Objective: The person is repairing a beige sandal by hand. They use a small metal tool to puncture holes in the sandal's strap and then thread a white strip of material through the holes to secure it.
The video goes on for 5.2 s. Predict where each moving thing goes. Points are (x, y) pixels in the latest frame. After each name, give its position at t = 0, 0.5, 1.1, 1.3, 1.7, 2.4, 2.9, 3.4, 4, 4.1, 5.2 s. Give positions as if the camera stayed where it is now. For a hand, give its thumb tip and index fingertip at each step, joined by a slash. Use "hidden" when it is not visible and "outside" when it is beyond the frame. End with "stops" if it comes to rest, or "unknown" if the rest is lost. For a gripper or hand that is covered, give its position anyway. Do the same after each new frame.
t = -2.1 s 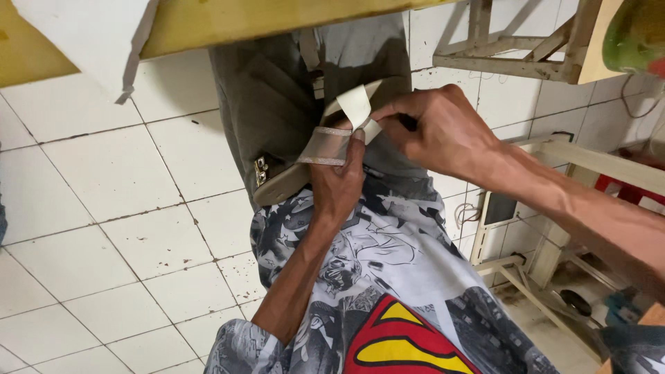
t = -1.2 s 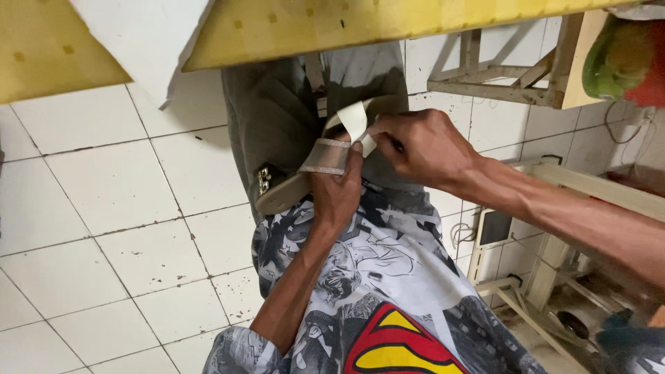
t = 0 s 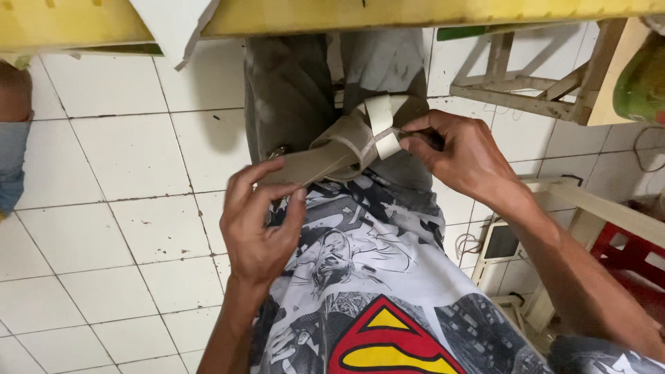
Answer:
small metal stitching awl: (418, 134) (415, 138) (413, 134) (413, 134) (411, 133) (389, 132) hidden hidden (407, 130) (403, 137) (401, 125)
left hand: (299, 191)/(298, 188) (331, 160)/(336, 151) (363, 151)/(376, 144) (360, 159)/(372, 162) (356, 161)/(367, 168) (353, 166)/(362, 178) (354, 164)/(360, 180) (353, 157)/(357, 177) (352, 162)/(353, 174) (348, 159)/(350, 171) (349, 159)/(341, 174)
right hand: (408, 144)/(405, 129) (412, 150)/(407, 136) (404, 140)/(396, 128) (405, 142)/(397, 129) (401, 144)/(394, 131) (394, 139)/(399, 145) (409, 150)/(417, 153) (389, 136)/(401, 138) (397, 138)/(413, 133) (400, 147)/(414, 141) (407, 130)/(407, 136)

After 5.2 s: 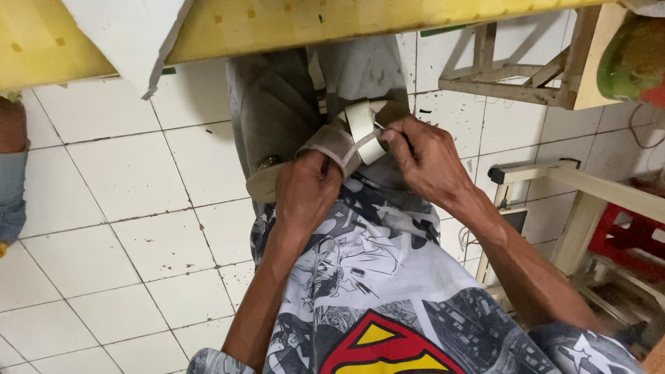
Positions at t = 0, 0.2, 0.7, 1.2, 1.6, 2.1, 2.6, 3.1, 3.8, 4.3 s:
small metal stitching awl: (381, 128) (417, 111) (415, 133) (414, 130) (396, 139) (396, 138) (395, 137) (394, 136) (520, 77) (403, 128)
thin pale thread: hidden hidden (337, 160) (323, 158) (321, 158) (321, 158) (321, 156) (322, 156) (295, 154) hidden
left hand: (334, 165)/(328, 180) (330, 165)/(325, 181) (314, 171)/(324, 167) (297, 170)/(308, 171) (296, 170)/(308, 168) (297, 168)/(309, 166) (297, 167)/(310, 167) (297, 167)/(310, 166) (267, 174)/(272, 173) (301, 164)/(312, 153)
right hand: (388, 132)/(388, 138) (430, 106)/(422, 114) (422, 135)/(417, 140) (422, 135)/(422, 133) (400, 140)/(398, 137) (401, 144)/(398, 141) (399, 140)/(396, 137) (396, 139)/(394, 135) (512, 70)/(506, 75) (381, 129)/(380, 122)

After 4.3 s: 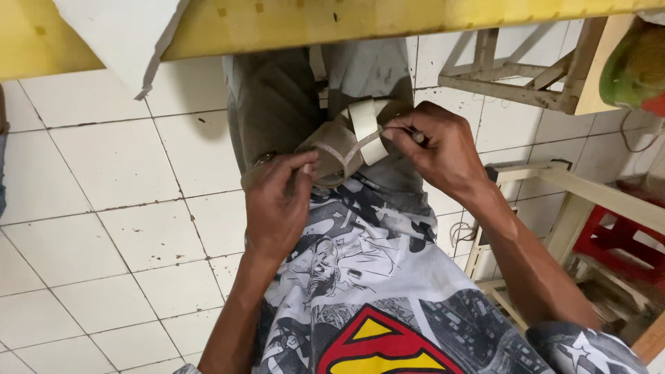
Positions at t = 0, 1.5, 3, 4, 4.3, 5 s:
small metal stitching awl: (409, 132) (417, 128) (394, 154) (392, 151) (387, 149) (385, 150)
left hand: (303, 166)/(316, 155) (373, 145)/(363, 136) (376, 140)/(373, 137) (373, 146)/(367, 133) (371, 146)/(368, 135) (365, 148)/(362, 138)
right hand: (387, 132)/(386, 125) (410, 131)/(412, 113) (396, 163)/(387, 144) (398, 161)/(389, 150) (398, 158)/(386, 151) (382, 149)/(375, 148)

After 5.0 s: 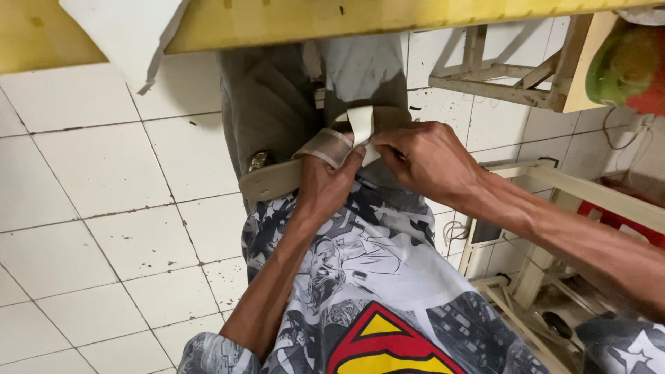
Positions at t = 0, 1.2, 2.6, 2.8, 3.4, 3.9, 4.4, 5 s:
beige sandal with cream strap: (328, 150) (340, 153) (343, 155) (341, 154) (335, 152) (336, 152) (333, 154) (331, 166)
small metal stitching awl: (387, 149) (406, 151) (419, 146) (420, 146) (419, 146) (412, 149) (407, 147) (402, 156)
left hand: (367, 147)/(362, 137) (307, 157)/(302, 154) (353, 159)/(365, 167) (342, 172)/(346, 179) (348, 169)/(354, 180) (348, 180)/(353, 191) (344, 183)/(359, 166) (355, 178)/(360, 151)
right hand: (383, 148)/(376, 147) (397, 155)/(393, 149) (408, 155)/(395, 142) (410, 153)/(396, 142) (403, 155)/(394, 146) (394, 156)/(384, 147) (392, 157)/(377, 149) (393, 162)/(382, 153)

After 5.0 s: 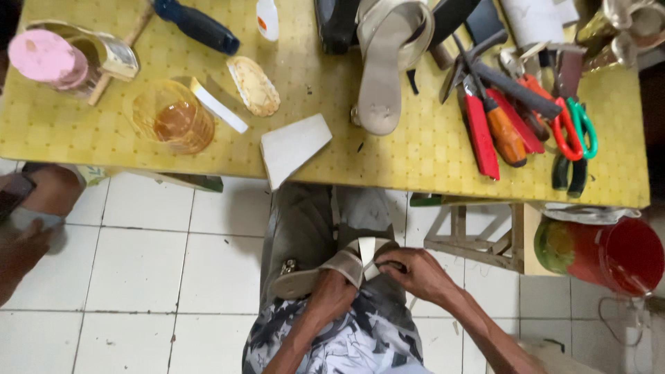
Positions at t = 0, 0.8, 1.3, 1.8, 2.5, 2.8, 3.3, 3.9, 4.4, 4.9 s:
small metal stitching awl: (390, 266) (375, 255) (381, 262) (392, 261) (383, 258) (380, 252) (408, 253) (410, 269) (391, 258) (404, 254)
left hand: (357, 275)/(362, 261) (353, 272)/(358, 282) (341, 266)/(344, 261) (336, 271)/(340, 271) (338, 270)/(342, 267) (335, 268)/(338, 266) (329, 262)/(339, 261) (318, 260)/(329, 261) (323, 262)/(333, 263) (331, 259)/(339, 256)
right hand: (383, 269)/(376, 263) (382, 263)/(385, 261) (380, 270)/(388, 265) (398, 267)/(397, 268) (388, 264)/(393, 272) (384, 255)/(381, 257) (416, 254)/(406, 256) (407, 271)/(407, 269) (387, 257)/(387, 259) (396, 261)/(400, 272)

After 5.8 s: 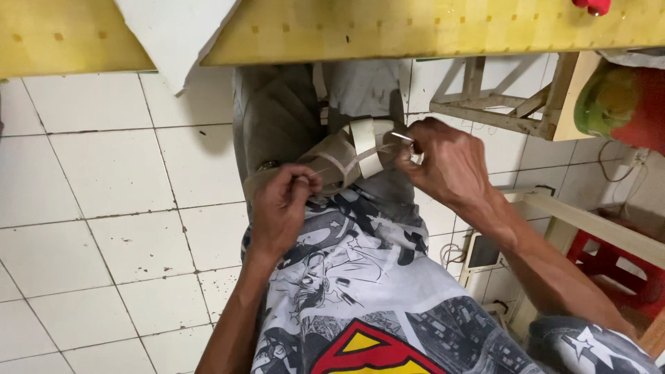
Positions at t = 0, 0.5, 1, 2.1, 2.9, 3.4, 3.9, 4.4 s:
small metal stitching awl: (406, 139) (429, 152) (409, 157) (401, 158) (413, 176) (396, 173) stops
thin pale thread: (330, 169) (331, 171) hidden hidden hidden (380, 146) stops
left hand: (302, 181)/(317, 178) (302, 175)/(317, 170) (326, 175)/(318, 161) (309, 169)/(308, 177) (367, 149)/(362, 173) (369, 152)/(366, 165) (365, 156)/(362, 175) (363, 158)/(364, 169)
right hand: (408, 153)/(411, 153) (415, 162)/(411, 144) (381, 165)/(382, 160) (379, 168)/(379, 164) (402, 186)/(401, 163) (385, 175)/(382, 159) stops

